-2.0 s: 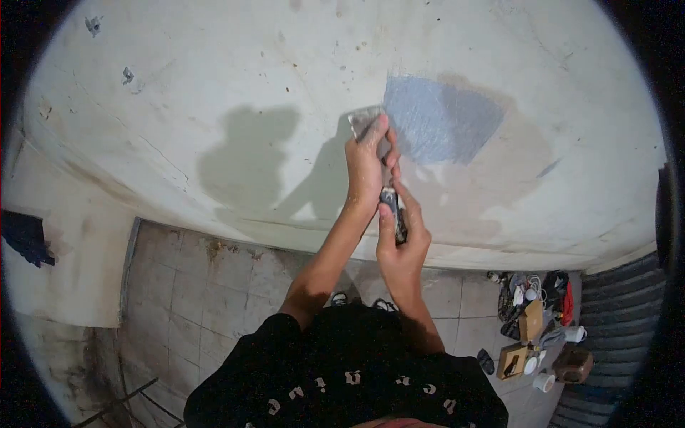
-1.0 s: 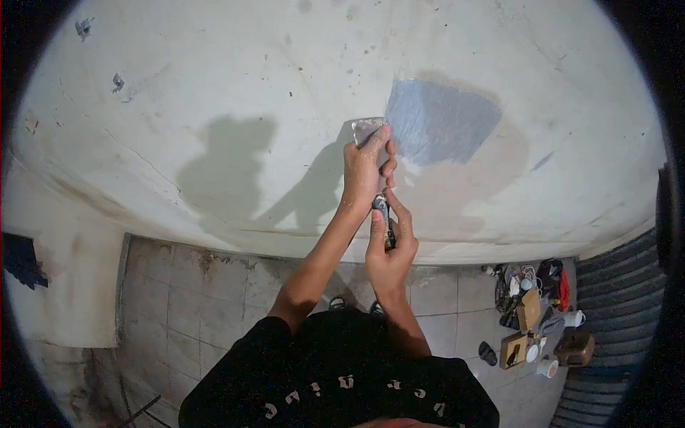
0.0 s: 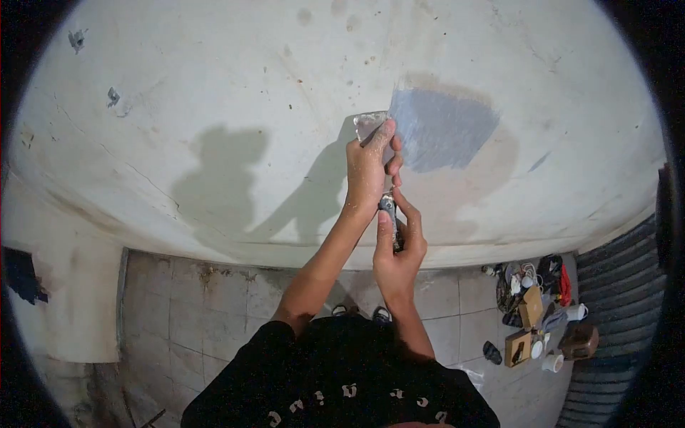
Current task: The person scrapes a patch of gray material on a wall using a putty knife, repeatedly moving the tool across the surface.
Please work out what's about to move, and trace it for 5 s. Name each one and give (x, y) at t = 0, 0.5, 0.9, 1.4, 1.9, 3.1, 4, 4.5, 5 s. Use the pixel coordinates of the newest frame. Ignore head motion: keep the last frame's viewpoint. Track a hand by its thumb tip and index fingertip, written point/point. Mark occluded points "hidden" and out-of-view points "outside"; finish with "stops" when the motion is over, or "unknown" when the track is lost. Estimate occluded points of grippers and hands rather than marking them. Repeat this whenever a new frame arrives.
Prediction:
metal putty knife with black handle: (387, 182) (390, 179) (390, 182) (389, 183) (395, 169) (392, 176) (400, 162) (398, 164) (393, 173)
left hand: (390, 125)/(395, 150) (394, 119)/(397, 146) (393, 116)/(396, 142) (391, 123)/(396, 148) (396, 110)/(400, 140) (394, 113)/(398, 142) (400, 99)/(405, 130) (398, 101)/(403, 132) (394, 112)/(399, 140)
right hand: (384, 217)/(395, 194) (386, 216)/(397, 192) (387, 211)/(398, 188) (386, 216)/(395, 194) (390, 210)/(399, 188) (389, 214)/(398, 191) (395, 205)/(404, 181) (395, 206)/(405, 180) (392, 215)/(401, 189)

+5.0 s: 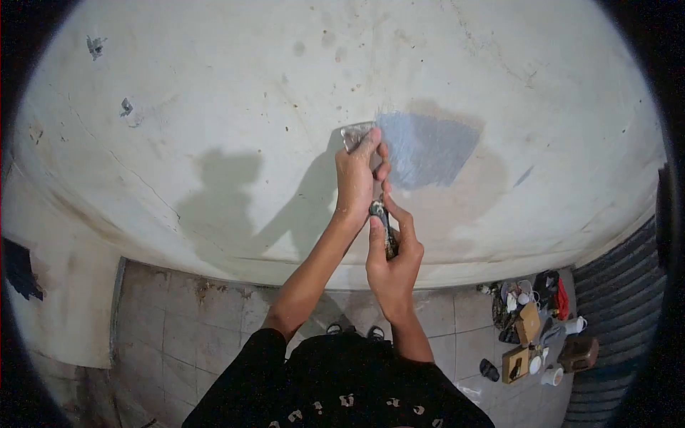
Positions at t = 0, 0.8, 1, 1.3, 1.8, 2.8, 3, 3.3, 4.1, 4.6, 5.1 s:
metal putty knife with black handle: (377, 189) (377, 186) (374, 194) (375, 189) (376, 191) (381, 190) (383, 192) (388, 204) (372, 347) (345, 316) (383, 213)
left hand: (378, 134)/(383, 159) (379, 127)/(382, 154) (378, 134)/(382, 160) (377, 134)/(381, 159) (379, 130)/(382, 155) (396, 128)/(397, 149) (398, 132)/(397, 155) (394, 159)/(396, 177) (368, 333)/(374, 332) (334, 291)/(349, 293) (374, 156)/(410, 179)
right hand: (376, 227)/(385, 204) (374, 218)/(385, 195) (373, 223)/(383, 201) (373, 222)/(383, 200) (375, 220)/(384, 201) (376, 218)/(387, 198) (377, 219)/(389, 200) (383, 242)/(393, 225) (369, 375)/(375, 362) (350, 336)/(346, 332) (385, 231)/(366, 231)

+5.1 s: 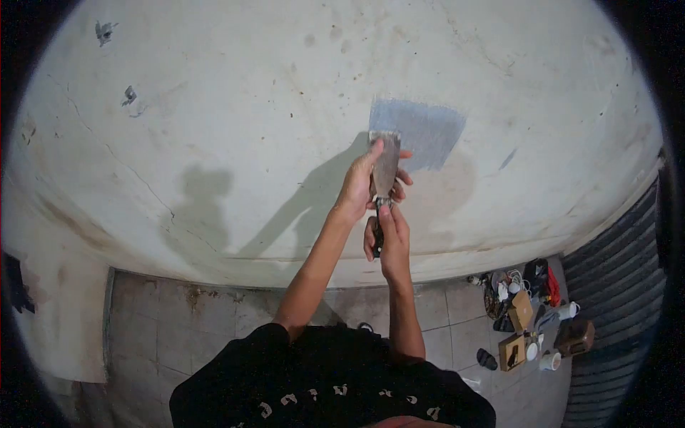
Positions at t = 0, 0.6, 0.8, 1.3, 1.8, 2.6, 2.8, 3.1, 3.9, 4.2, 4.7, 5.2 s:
metal putty knife with black handle: (383, 190) (389, 161) (386, 168) (387, 170) (387, 167) (387, 171) (389, 160) (390, 159) (397, 161) (394, 159) (384, 157) (382, 152)
left hand: (374, 138)/(406, 160) (382, 108)/(404, 141) (380, 111)/(402, 145) (384, 110)/(403, 143) (383, 106)/(402, 140) (384, 111)/(402, 143) (384, 102)/(402, 135) (384, 104)/(402, 137) (386, 103)/(406, 135) (383, 97)/(403, 131) (372, 99)/(393, 132) (371, 96)/(389, 125)
right hand: (386, 207)/(368, 209) (386, 184)/(381, 180) (380, 190)/(377, 186) (380, 188)/(377, 185) (381, 184)/(378, 180) (385, 188)/(383, 182) (386, 178)/(382, 173) (388, 178)/(384, 175) (397, 176)/(391, 176) (392, 174)/(387, 174) (381, 178)/(375, 174) (382, 174)/(374, 169)

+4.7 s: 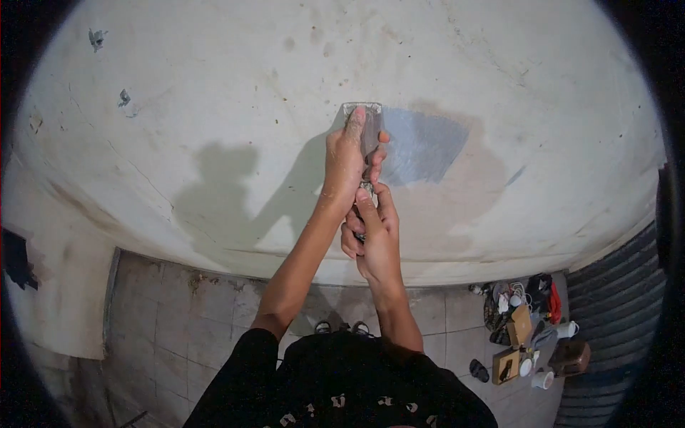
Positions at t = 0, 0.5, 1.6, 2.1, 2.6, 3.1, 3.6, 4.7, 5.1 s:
metal putty knife with black handle: (367, 172) (366, 166) (372, 173) (386, 176) (384, 165) (358, 319) (371, 351) (359, 223) (363, 221)
left hand: (357, 107)/(381, 144) (356, 104)/(378, 135) (367, 111)/(387, 140) (378, 114)/(398, 143) (380, 100)/(399, 134) (356, 299)/(360, 299) (356, 325)/(366, 320) (357, 179)/(370, 195) (358, 178)/(371, 195)
right hand: (362, 194)/(358, 188) (362, 190)/(358, 183) (370, 193)/(362, 187) (382, 195)/(374, 194) (380, 184)/(372, 176) (367, 330)/(366, 330) (377, 365)/(375, 359) (359, 247)/(364, 228) (365, 246)/(368, 227)

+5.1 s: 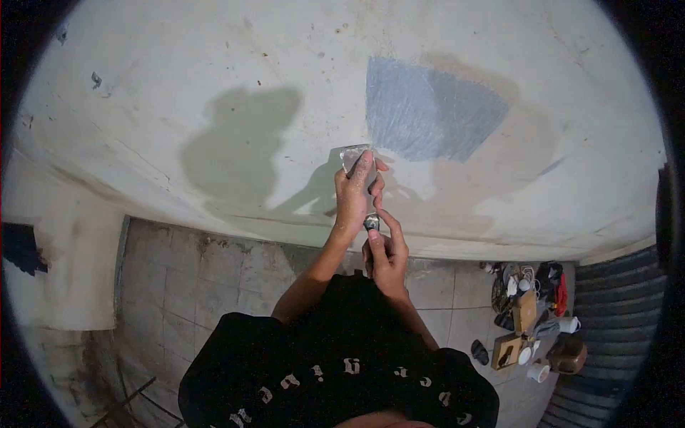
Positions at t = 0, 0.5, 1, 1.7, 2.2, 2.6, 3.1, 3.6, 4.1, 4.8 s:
metal putty knife with black handle: (370, 203) (369, 203) (368, 190) (368, 196) (371, 189) (370, 194) (368, 201) (364, 198) (358, 188) (370, 205)
left hand: (367, 151)/(382, 171) (367, 148)/(379, 170) (363, 134)/(376, 157) (366, 133)/(380, 158) (371, 132)/(382, 160) (368, 140)/(379, 166) (366, 145)/(376, 169) (365, 133)/(374, 160) (363, 126)/(372, 153) (369, 151)/(379, 173)
right hand: (371, 233)/(377, 209) (369, 233)/(374, 212) (369, 222)/(374, 200) (367, 219)/(373, 199) (369, 220)/(377, 199) (369, 221)/(377, 201) (368, 227)/(374, 207) (363, 221)/(368, 201) (355, 215)/(362, 197) (366, 230)/(375, 209)

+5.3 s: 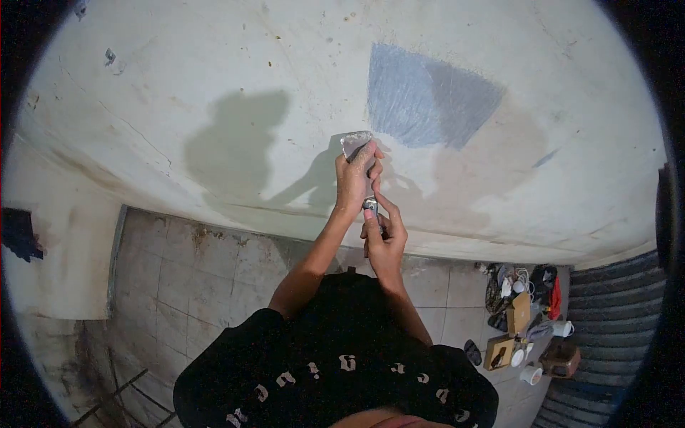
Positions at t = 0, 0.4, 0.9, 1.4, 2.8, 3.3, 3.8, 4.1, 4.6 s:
metal putty knife with black handle: (369, 189) (370, 188) (376, 180) (368, 187) (366, 180) (366, 183) (367, 144) (370, 182) (365, 175)
left hand: (372, 142)/(379, 159) (366, 142)/(380, 155) (352, 142)/(388, 142) (369, 141)/(388, 152) (366, 124)/(376, 144) (366, 133)/(376, 154) (365, 85)/(379, 113) (374, 129)/(382, 151) (368, 124)/(377, 148)
right hand: (367, 214)/(374, 194) (373, 213)/(375, 195) (375, 211)/(384, 194) (365, 213)/(376, 192) (362, 200)/(370, 184) (365, 209)/(371, 189) (366, 173)/(373, 154) (367, 203)/(374, 187) (362, 201)/(370, 186)

